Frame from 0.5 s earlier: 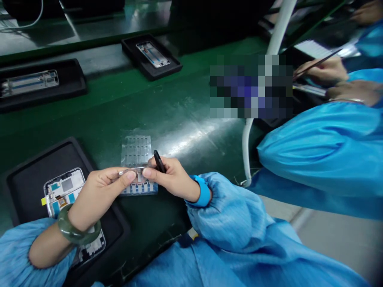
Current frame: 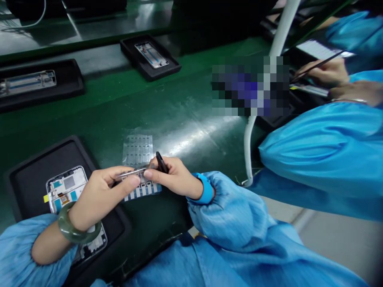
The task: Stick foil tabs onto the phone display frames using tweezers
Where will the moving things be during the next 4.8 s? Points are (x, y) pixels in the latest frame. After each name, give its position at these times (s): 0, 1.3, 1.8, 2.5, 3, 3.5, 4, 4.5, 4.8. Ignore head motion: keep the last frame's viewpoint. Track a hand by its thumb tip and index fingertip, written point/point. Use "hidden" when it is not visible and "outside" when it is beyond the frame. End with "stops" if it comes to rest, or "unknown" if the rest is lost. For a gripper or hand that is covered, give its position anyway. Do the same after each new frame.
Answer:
black tweezers: (161, 163) (148, 193) (206, 154) (197, 169) (184, 165) (153, 179) (94, 200) (76, 169) (80, 166)
clear sheet of foil tabs: (140, 175) (138, 183) (149, 229) (151, 184) (151, 152) stops
small foil tab: hidden hidden hidden hidden (166, 184) (120, 202) (59, 245) (55, 196) (59, 190)
left hand: (134, 171)/(140, 177) (145, 181)/(136, 192) (148, 229)/(153, 173) (164, 215)/(165, 180) (160, 213)/(167, 193) (125, 202)/(126, 200) (77, 237)/(87, 222) (76, 220)/(69, 190) (75, 214)/(74, 196)
right hand: (142, 177)/(150, 178) (141, 200)/(144, 192) (199, 153)/(182, 154) (175, 173)/(182, 169) (167, 172)/(173, 169) (126, 193)/(140, 178) (60, 232)/(79, 212) (49, 182)/(73, 169) (57, 180)/(76, 170)

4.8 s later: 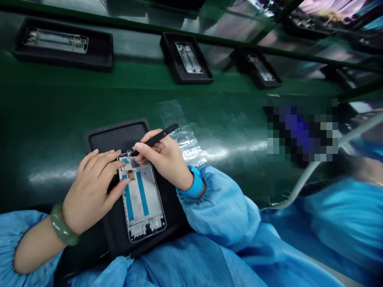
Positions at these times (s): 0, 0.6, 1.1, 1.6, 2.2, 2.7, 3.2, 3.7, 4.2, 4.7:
black tweezers: (154, 140) (151, 142) (151, 143) (154, 144) (154, 142) (146, 154) (151, 144) (156, 149) (149, 154) (150, 139)
left hand: (127, 181)/(126, 165) (124, 179)/(125, 164) (124, 180)/(125, 164) (123, 177)/(129, 161) (124, 177)/(128, 159) stops
right hand: (135, 145)/(143, 142) (130, 152)/(139, 146) (131, 152)/(138, 147) (134, 149)/(140, 145) (135, 146)/(137, 143) (132, 152)/(129, 152) (132, 148)/(134, 146) (134, 152)/(137, 148) (129, 155)/(132, 154) (133, 143)/(136, 144)

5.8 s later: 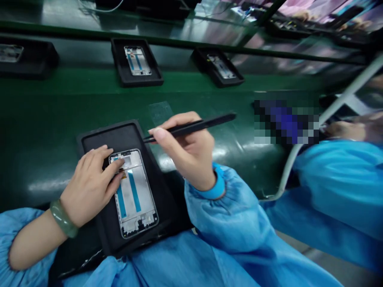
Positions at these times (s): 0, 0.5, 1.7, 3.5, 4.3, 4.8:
black tweezers: (189, 128) (214, 140) (228, 150) (226, 162) (233, 158) (242, 151)
black foam tray: (126, 187) (116, 187) (87, 67) hidden hidden hidden
phone display frame with blue strips: (133, 193) (126, 200) (80, 68) hidden hidden hidden
small foil tab: hidden hidden hidden hidden (209, 170) (215, 164)
left hand: (120, 174)/(123, 160) (163, 169)/(143, 165) (115, 91)/(103, 82) (160, 152)/(168, 139) (187, 195)/(203, 169) (190, 202)/(196, 161)
right hand: (152, 132)/(158, 132) (196, 141)/(200, 140) (208, 152)/(210, 151) (207, 166)/(213, 166) (220, 154)/(218, 158) (226, 148)/(225, 149)

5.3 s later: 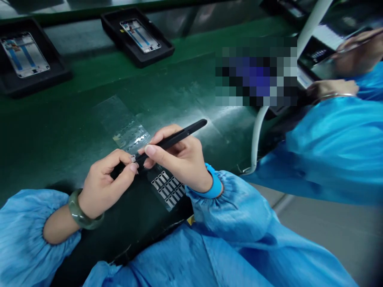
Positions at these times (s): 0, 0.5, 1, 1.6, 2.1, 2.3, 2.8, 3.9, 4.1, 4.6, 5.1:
black tweezers: (172, 141) (179, 129) (169, 128) (145, 140) (90, 160) (88, 152) (83, 154) (88, 156) stops
black foam tray: (28, 57) (28, 57) (9, 63) (75, 211) (84, 207) stops
phone display frame with blue strips: (25, 54) (25, 54) (7, 61) (74, 211) (82, 216) stops
small foil tab: (135, 162) (146, 147) (139, 146) (118, 157) (77, 171) (75, 170) (76, 177) stops
left hand: (134, 164)/(134, 168) (65, 98)/(47, 84) (27, 104)/(22, 100) outside/(97, 281) (68, 199)/(62, 172) (73, 197)/(70, 183) (73, 200)/(67, 191) (72, 199)/(68, 190) (72, 199)/(68, 190) (73, 201)/(75, 186) (72, 198)/(78, 182)
right hand: (145, 148)/(152, 143) (157, 131)/(162, 125) (150, 130)/(154, 127) (131, 143)/(136, 135) (61, 176)/(85, 159) (59, 165)/(82, 153) (61, 174)/(77, 161) (64, 175)/(76, 165) (65, 176)/(76, 165) (65, 176)/(77, 166) (65, 170)/(76, 161)

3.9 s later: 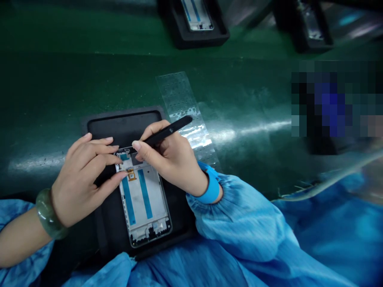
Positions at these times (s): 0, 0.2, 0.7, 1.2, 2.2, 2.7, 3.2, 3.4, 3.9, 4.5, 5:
black tweezers: (163, 135) (163, 135) (162, 136) (173, 134) (163, 144) (165, 161) (161, 158) (163, 156) (163, 150) (159, 163) (161, 153)
left hand: (120, 172)/(120, 162) (120, 172)/(121, 162) (119, 173)/(126, 160) (121, 170)/(130, 156) (123, 169)/(129, 154) (123, 170)/(130, 157) (124, 170)/(130, 157) (124, 169)/(131, 157) stops
right hand: (133, 148)/(142, 140) (133, 149)/(142, 140) (132, 149)/(142, 142) (140, 143)/(149, 137) (137, 149)/(138, 145) (136, 157)/(138, 156) (134, 156)/(135, 153) (135, 156)/(136, 151) (137, 153)/(136, 147) (134, 158)/(132, 158) (136, 154)/(136, 149)

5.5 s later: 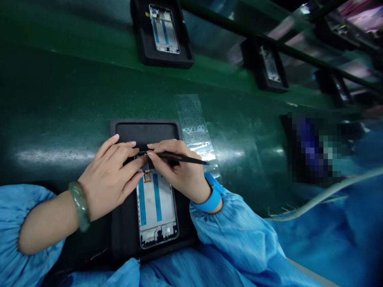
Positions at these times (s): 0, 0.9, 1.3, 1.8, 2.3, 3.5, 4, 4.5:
black tweezers: (177, 158) (168, 174) (179, 159) (178, 155) (193, 145) (257, 149) (230, 154) (235, 153)
left hand: (138, 171)/(146, 159) (139, 170)/(144, 158) (139, 170)/(146, 157) (139, 171)/(147, 156) (136, 171)/(145, 157) (131, 172)/(142, 159) (128, 173)/(139, 160) (126, 170)/(130, 147)
right hand: (150, 157)/(154, 151) (151, 159)/(148, 161) (153, 155)/(156, 153) (156, 152)/(156, 150) (164, 146)/(168, 143) (222, 139)/(234, 136) (198, 147)/(203, 146) (203, 145)/(209, 144)

